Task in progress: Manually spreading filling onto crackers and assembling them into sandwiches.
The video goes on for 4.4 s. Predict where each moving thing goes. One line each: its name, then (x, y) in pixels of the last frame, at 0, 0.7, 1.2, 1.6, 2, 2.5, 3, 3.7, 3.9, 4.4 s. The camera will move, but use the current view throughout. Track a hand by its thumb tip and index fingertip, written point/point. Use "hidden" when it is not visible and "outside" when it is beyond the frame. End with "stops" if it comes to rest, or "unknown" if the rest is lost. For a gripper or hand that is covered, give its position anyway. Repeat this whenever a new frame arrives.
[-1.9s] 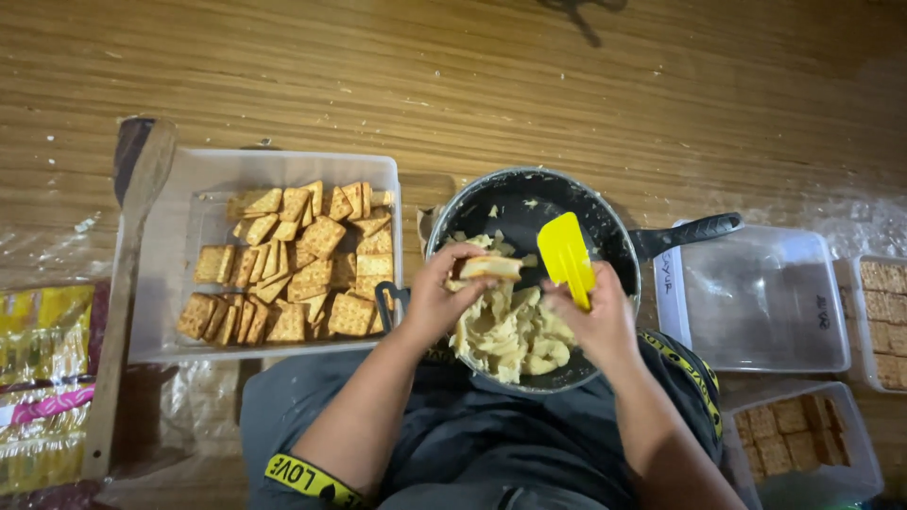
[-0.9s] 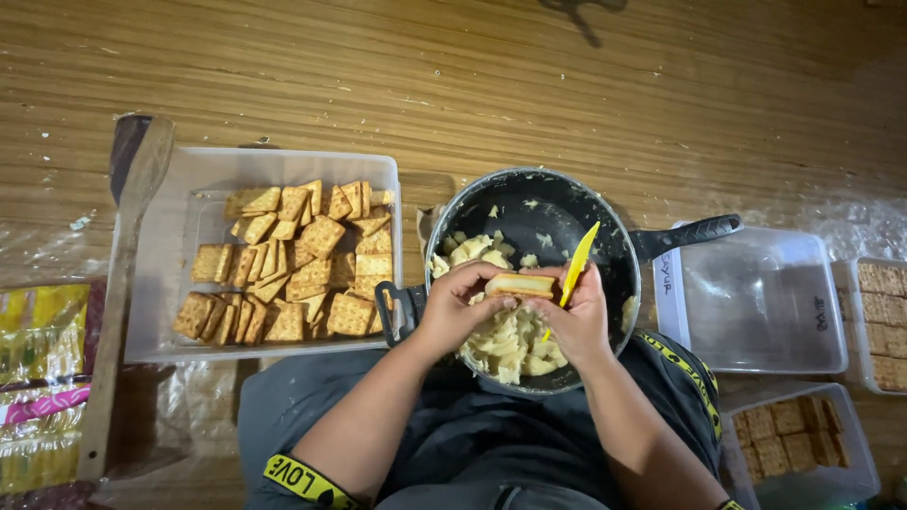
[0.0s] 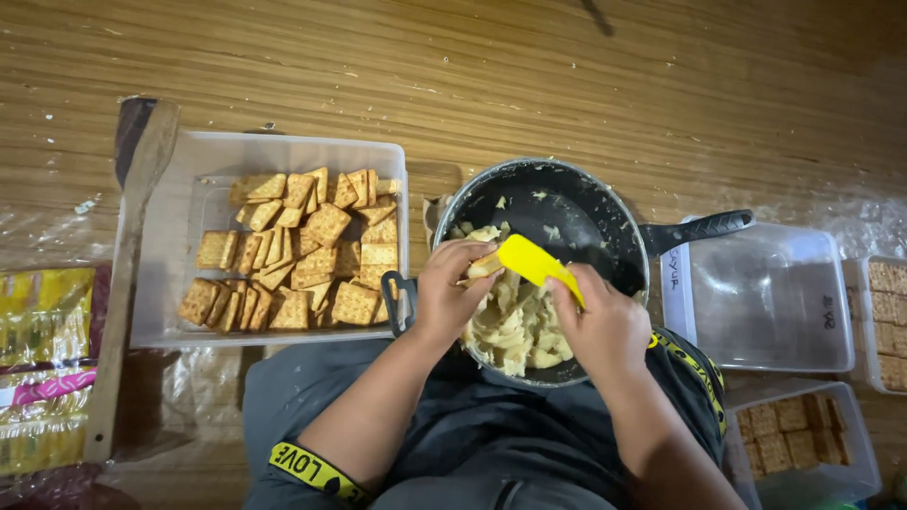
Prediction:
yellow silicone spatula: (550, 271) (549, 272) (552, 265) (552, 256) (554, 267) (557, 260) (567, 262) (547, 266) (542, 283) (538, 273)
left hand: (497, 271)/(491, 255) (503, 272)/(500, 248) (489, 266)/(483, 254) (490, 272)/(485, 244) (492, 276)/(489, 253) (492, 265)/(480, 235) (502, 280)/(483, 236) (490, 269)/(486, 250) stops
right hand: (550, 282)/(565, 271) (549, 281)/(560, 270) (549, 274)/(563, 264) (551, 274)/(556, 267) (554, 275)/(567, 265) (556, 272)/(557, 268) (563, 282)/(570, 273) (543, 278)/(556, 274) (542, 287)/(550, 282) (537, 282)/(547, 274)

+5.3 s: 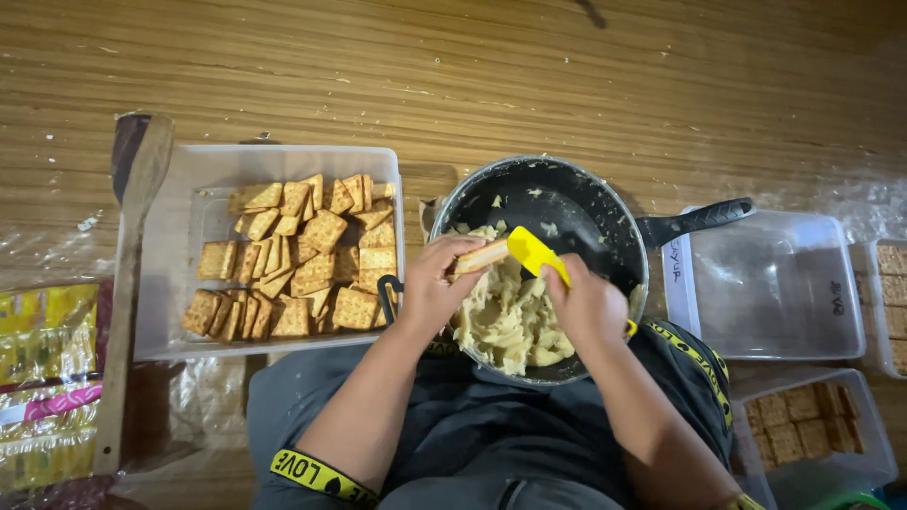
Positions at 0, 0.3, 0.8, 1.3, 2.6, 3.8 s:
yellow silicone spatula: (546, 261) (557, 259) (545, 264) (553, 258) (725, 299) (684, 268)
filled cracker sandwich: (480, 256) (480, 260) (477, 257) (493, 262) (705, 317) hidden
left hand: (490, 267)/(483, 249) (492, 274)/(481, 244) (485, 269)/(481, 248) (481, 283)/(492, 268) (368, 317)/(343, 301) (369, 331)/(349, 316)
right hand: (545, 276)/(560, 270) (561, 277)/(566, 268) (543, 274)/(557, 270) (556, 270)/(568, 259) (712, 313)/(720, 315) (677, 288)/(682, 283)

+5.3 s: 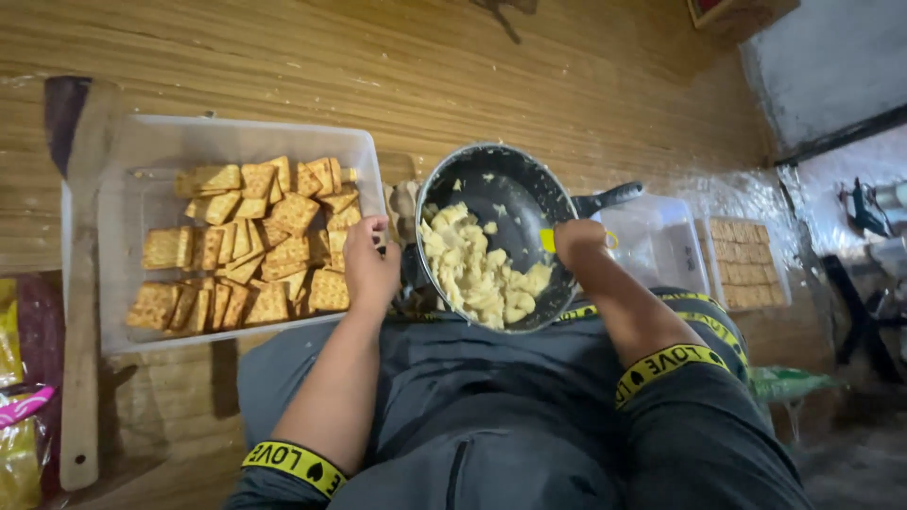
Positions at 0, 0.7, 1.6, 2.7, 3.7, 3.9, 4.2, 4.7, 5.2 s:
yellow silicone spatula: (553, 239) (522, 286) (504, 299) (472, 227) (501, 240) (542, 302) (483, 279) (503, 238) (530, 273)
left hand: (391, 243)/(384, 224) (390, 239)/(389, 229) (415, 233)/(405, 238) (404, 236)/(399, 237) (400, 242)/(398, 245) (402, 242)/(399, 251) (407, 245)/(403, 253) (403, 243)/(400, 246) (401, 238)/(402, 239)
right hand: (561, 231)/(568, 241) (531, 286)/(533, 281) (510, 304)/(519, 306) (489, 239)/(493, 244) (519, 242)/(529, 247) (547, 304)/(544, 300) (492, 287)/(499, 285) (525, 244)/(533, 243) (544, 275)/(537, 271)

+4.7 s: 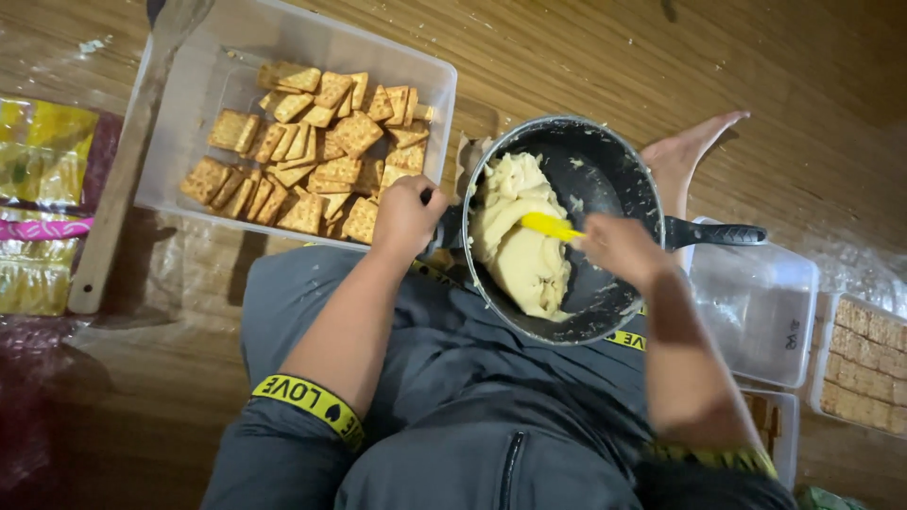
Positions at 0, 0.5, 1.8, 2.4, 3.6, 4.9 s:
yellow silicone spatula: (556, 229) (579, 281) (592, 198) (554, 309) (497, 207) (520, 228)
left hand: (440, 197)/(437, 201) (438, 191)/(440, 193) (362, 149)/(363, 163) (335, 165)/(325, 168) (416, 161)/(418, 165) (409, 170)/(405, 181)
right hand: (579, 243)/(589, 246) (594, 289)/(588, 281) (608, 203)/(626, 226) (572, 308)/(569, 306) (516, 231)/(510, 224) (537, 239)/(537, 240)

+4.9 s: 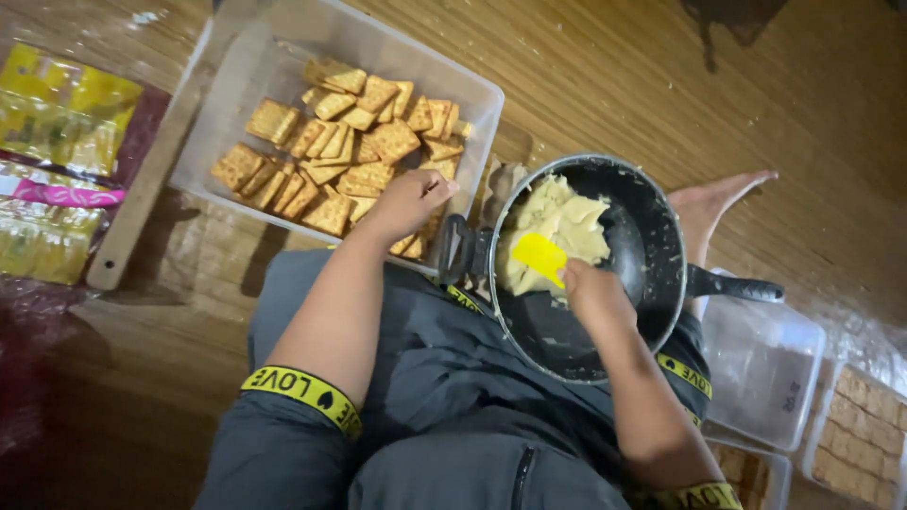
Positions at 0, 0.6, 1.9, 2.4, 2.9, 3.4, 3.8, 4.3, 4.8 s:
yellow silicone spatula: (547, 261) (597, 292) (671, 264) (635, 251) (604, 292) stops
square golden cracker: hidden (352, 170) (576, 233) (576, 253) (568, 211) (569, 226) (570, 237) (571, 240) (596, 239)
square golden cracker: (393, 142) (393, 142) (393, 142) (393, 142) (393, 142) (390, 133) (614, 185) (581, 241) (582, 259)
left hand: (447, 188)/(440, 197) (373, 182)/(373, 182) (566, 212)/(562, 220) (554, 217)/(569, 218) (545, 199)/(566, 189) (540, 213)/(550, 202) (548, 218)/(560, 211) (559, 224)/(565, 216) (588, 272)/(597, 228)
right hand: (563, 274)/(562, 275) (610, 302)/(613, 302) (664, 288)/(659, 279) (638, 286)/(625, 275) (620, 185)/(621, 173) (389, 135)/(395, 130) (628, 205)/(631, 175) (591, 271)/(579, 246) (595, 282)/(620, 246)

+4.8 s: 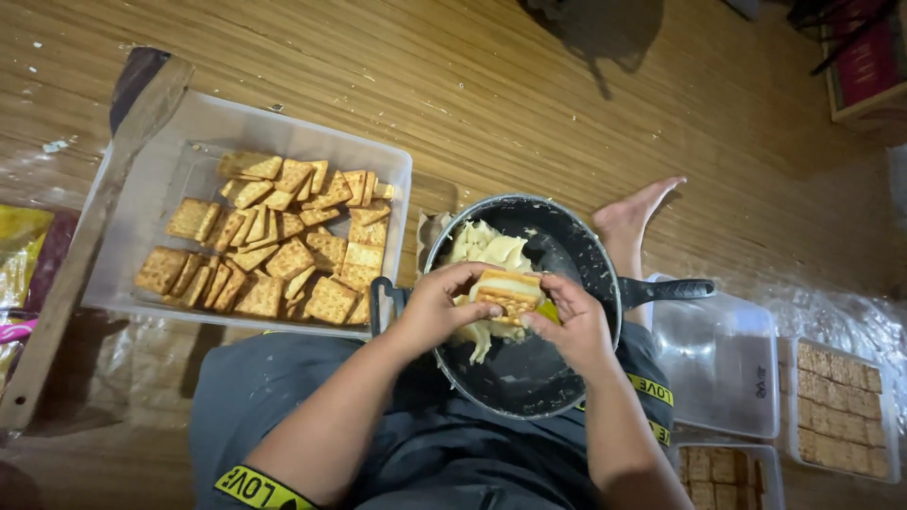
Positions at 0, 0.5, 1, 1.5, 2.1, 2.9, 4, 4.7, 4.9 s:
yellow silicone spatula: (547, 310) (547, 310) (533, 306) (536, 295) (553, 288) (546, 290) (584, 280) (576, 293) (586, 299)
square golden cracker: (509, 279) (493, 274) (498, 279) (492, 266) (493, 278) (489, 277) (492, 265) (516, 283) (519, 294)
square golden cracker: (506, 299) (490, 282) (490, 288) (490, 276) (492, 288) (486, 286) (485, 274) (512, 297) (515, 306)
left hand: (503, 313)/(503, 271) (491, 283)/(482, 265) (492, 292)/(494, 274) (498, 285)/(484, 261) (495, 294)/(496, 275) (500, 294)/(489, 270) (498, 288)/(479, 248) (515, 307)/(505, 277) (523, 319)/(516, 284)
right hand: (520, 319)/(538, 279) (544, 320)/(567, 275) (545, 322)/(560, 307) (544, 311)/(552, 298) (555, 305)/(570, 293) (549, 306)/(563, 292) (575, 316)/(581, 286) (525, 317)/(561, 276) (544, 317)/(576, 282)

